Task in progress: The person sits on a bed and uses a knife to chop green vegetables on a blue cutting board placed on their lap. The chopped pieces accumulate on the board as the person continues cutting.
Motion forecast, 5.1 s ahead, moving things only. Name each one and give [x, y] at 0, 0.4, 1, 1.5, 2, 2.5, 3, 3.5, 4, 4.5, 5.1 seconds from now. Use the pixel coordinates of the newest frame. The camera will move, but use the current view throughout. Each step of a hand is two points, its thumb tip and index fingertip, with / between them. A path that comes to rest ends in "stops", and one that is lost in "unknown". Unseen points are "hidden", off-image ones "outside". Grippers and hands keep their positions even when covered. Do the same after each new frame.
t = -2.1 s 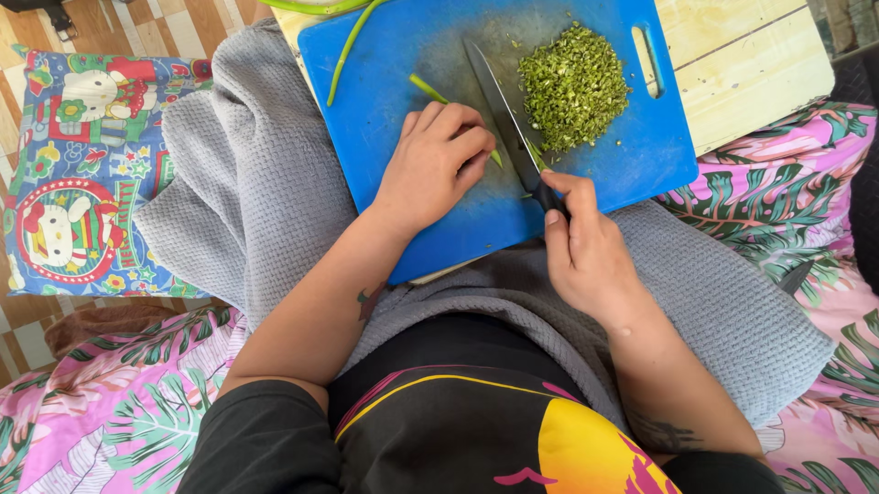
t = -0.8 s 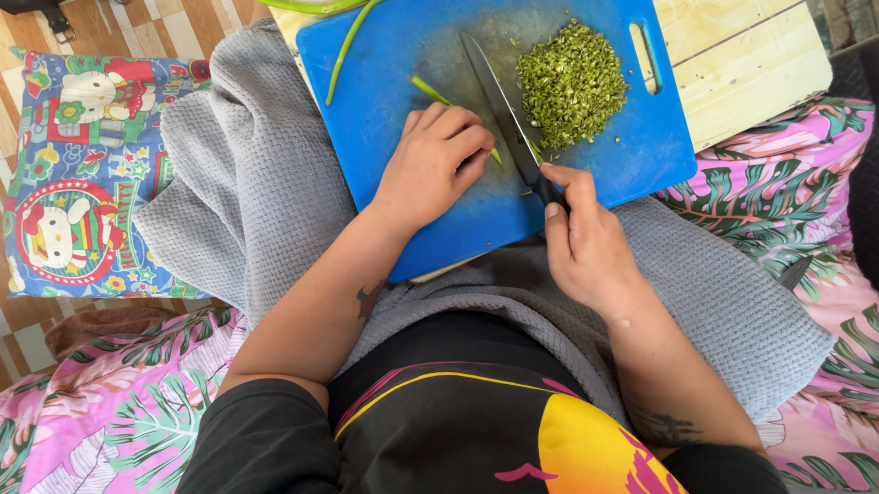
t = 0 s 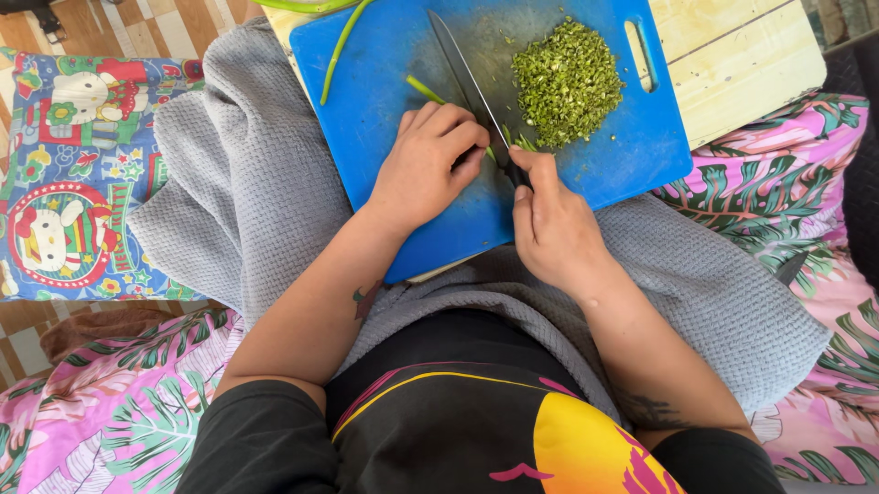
black-handled kitchen knife: [479, 107] [504, 131] [483, 114] [502, 129] [496, 129] [485, 114] [497, 130] [481, 107] [500, 130] [495, 133] [479, 102]
right hand: [520, 191]/[520, 153] [547, 209]/[545, 171] [523, 198]/[521, 160] [546, 203]/[544, 165] [540, 210]/[538, 171] [527, 192]/[527, 153] [543, 211]/[540, 172] [517, 188]/[517, 150] [546, 205]/[544, 167] [542, 213]/[538, 172] [517, 184]/[519, 146]

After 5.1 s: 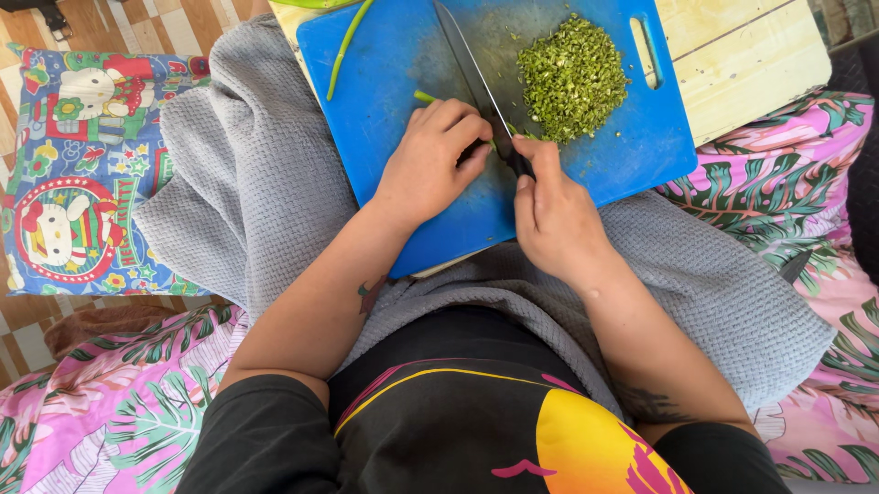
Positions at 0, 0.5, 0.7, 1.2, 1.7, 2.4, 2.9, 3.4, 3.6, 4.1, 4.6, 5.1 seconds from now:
black-handled kitchen knife: [485, 96] [503, 124] [502, 128] [488, 95] [504, 123] [484, 94] [507, 125] [498, 128] [492, 112] [494, 118] [499, 129] [482, 95]
short green vegetable stalk: [429, 99] [437, 99] [432, 99] [430, 99] [429, 99] [428, 101] [428, 97] [429, 99] [428, 97] [490, 140] stops
right hand: [522, 179]/[524, 140] [551, 203]/[548, 163] [551, 209]/[546, 168] [525, 177]/[525, 138] [550, 199]/[545, 160] [521, 177]/[520, 139] [553, 201]/[547, 160] [542, 208]/[542, 168] [531, 193]/[530, 153] [539, 197]/[536, 159] [545, 210]/[543, 170] [518, 178]/[517, 141]

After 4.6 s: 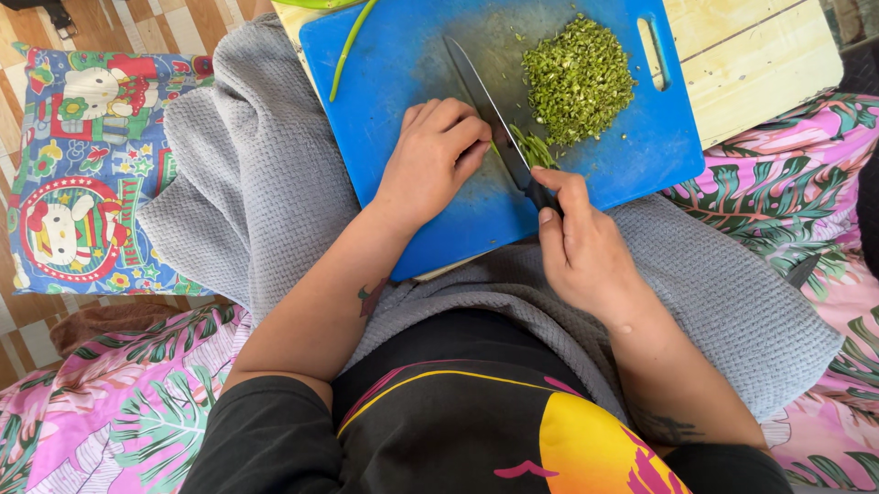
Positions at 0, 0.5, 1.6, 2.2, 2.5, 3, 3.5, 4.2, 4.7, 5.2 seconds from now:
black-handled kitchen knife: [499, 130] [481, 97] [496, 126] [498, 124] [504, 127] [498, 129] [487, 97] [502, 131] [485, 96] [508, 128]
right hand: [545, 212]/[543, 172] [518, 179]/[518, 142] [537, 207]/[536, 168] [540, 205]/[540, 165] [548, 208]/[546, 166] [537, 211]/[539, 173] [522, 182]/[524, 143] [546, 212]/[546, 172] [520, 179]/[518, 142] [553, 206]/[551, 167]

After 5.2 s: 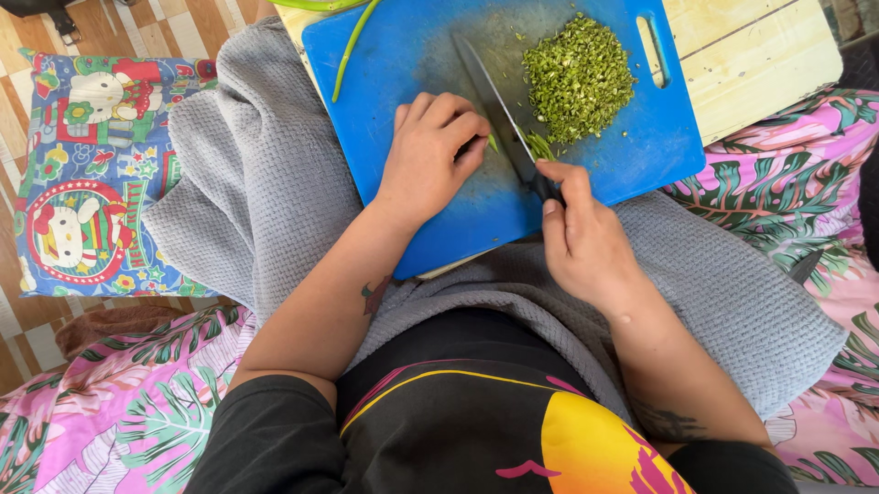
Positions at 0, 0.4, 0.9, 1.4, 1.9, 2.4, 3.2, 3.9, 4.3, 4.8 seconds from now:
black-handled kitchen knife: [504, 125] [495, 128] [476, 95] [495, 127] [502, 128] [481, 97] [500, 125] [480, 94] [502, 125] [501, 130]
right hand: [550, 202]/[547, 163] [540, 210]/[539, 168] [515, 176]/[510, 139] [543, 202]/[539, 167] [549, 208]/[545, 170] [518, 179]/[514, 139] [549, 205]/[545, 167] [518, 176]/[517, 138] [552, 200]/[546, 162] [548, 211]/[547, 173]

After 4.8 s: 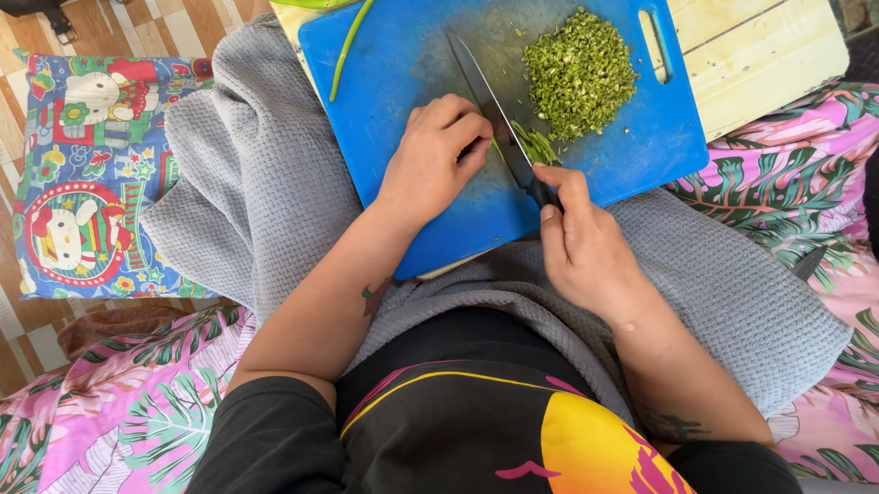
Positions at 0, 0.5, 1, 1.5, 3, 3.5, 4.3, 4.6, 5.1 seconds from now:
black-handled kitchen knife: [500, 126] [483, 96] [508, 123] [501, 126] [502, 127] [488, 103] [501, 130] [501, 129] [482, 100]
right hand: [547, 209]/[546, 170] [522, 180]/[518, 143] [557, 200]/[553, 161] [550, 207]/[546, 168] [556, 203]/[548, 166] [529, 183]/[524, 145] [552, 210]/[546, 170] [554, 206]/[545, 169] [532, 179]/[523, 140]

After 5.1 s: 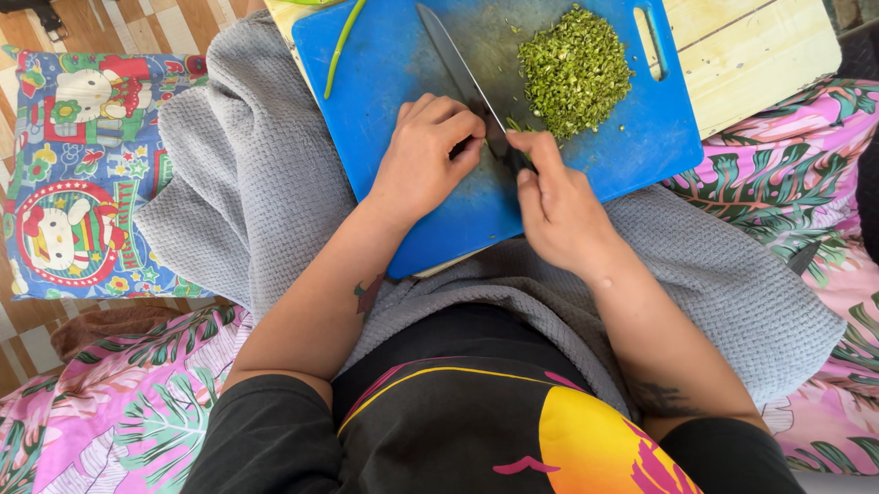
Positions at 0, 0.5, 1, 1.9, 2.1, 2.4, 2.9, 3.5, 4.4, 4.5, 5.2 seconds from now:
black-handled kitchen knife: [475, 95] [492, 121] [492, 124] [471, 94] [476, 101] [505, 139] [573, 102] [594, 116] [593, 125] stops
bunch of sliced green strips: [521, 128] [521, 128] [521, 128] [521, 128] [521, 128] [521, 128] [521, 128] [552, 176] [465, 108] [474, 108] [483, 116]
left hand: [477, 146]/[479, 135] [472, 143]/[472, 125] [471, 140]/[474, 127] [471, 141]/[476, 126] [471, 141]/[475, 126] [471, 136]/[474, 119] [480, 153]/[487, 126] [542, 202]/[550, 153] [451, 108]/[456, 95] [457, 105]/[467, 88] [459, 106]/[465, 96]
right hand: [525, 172]/[516, 134] [543, 194]/[534, 156] [543, 203]/[534, 161] [514, 172]/[504, 133] [519, 181]/[513, 143] [559, 212]/[549, 176] [620, 192]/[617, 147] [636, 199]/[636, 153] [635, 205]/[638, 159] stops

